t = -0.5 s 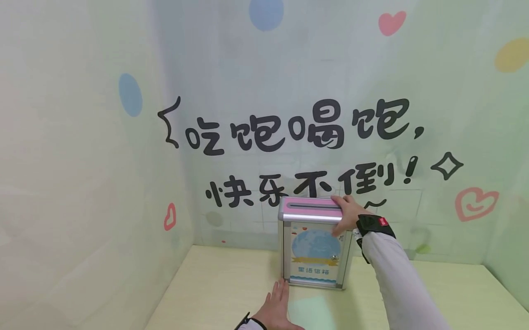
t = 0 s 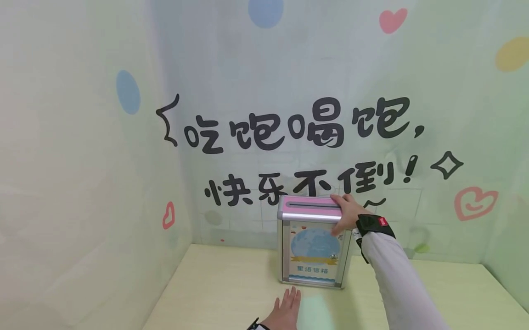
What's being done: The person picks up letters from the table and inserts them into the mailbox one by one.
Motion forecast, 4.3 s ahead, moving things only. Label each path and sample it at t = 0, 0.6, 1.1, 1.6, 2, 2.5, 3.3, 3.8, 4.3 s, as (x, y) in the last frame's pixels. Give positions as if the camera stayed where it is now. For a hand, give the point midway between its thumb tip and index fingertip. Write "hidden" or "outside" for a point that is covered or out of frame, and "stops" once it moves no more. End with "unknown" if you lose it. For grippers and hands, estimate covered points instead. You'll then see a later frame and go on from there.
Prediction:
light green envelope: (314, 316) (314, 316) (316, 318) (315, 316) (310, 317) (309, 313) (307, 294) (298, 269) (296, 251)
left hand: (299, 306) (305, 314) (306, 311) (301, 304) (296, 292) (289, 282) (279, 262) (268, 243) (260, 228)

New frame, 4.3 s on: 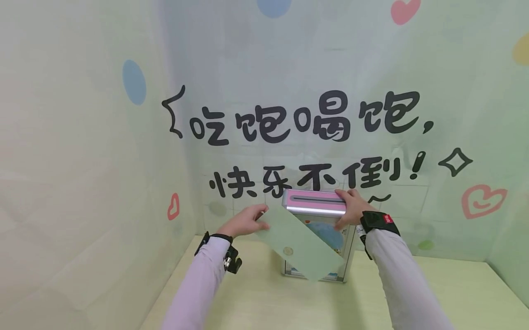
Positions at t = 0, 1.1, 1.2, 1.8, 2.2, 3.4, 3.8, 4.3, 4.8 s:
light green envelope: (298, 244) (270, 185) (269, 181) (263, 158) (262, 147) (295, 152) (306, 158) (314, 156) (312, 169)
left hand: (264, 221) (237, 191) (236, 190) (228, 171) (228, 156) (264, 136) (279, 136) (292, 134) (294, 142)

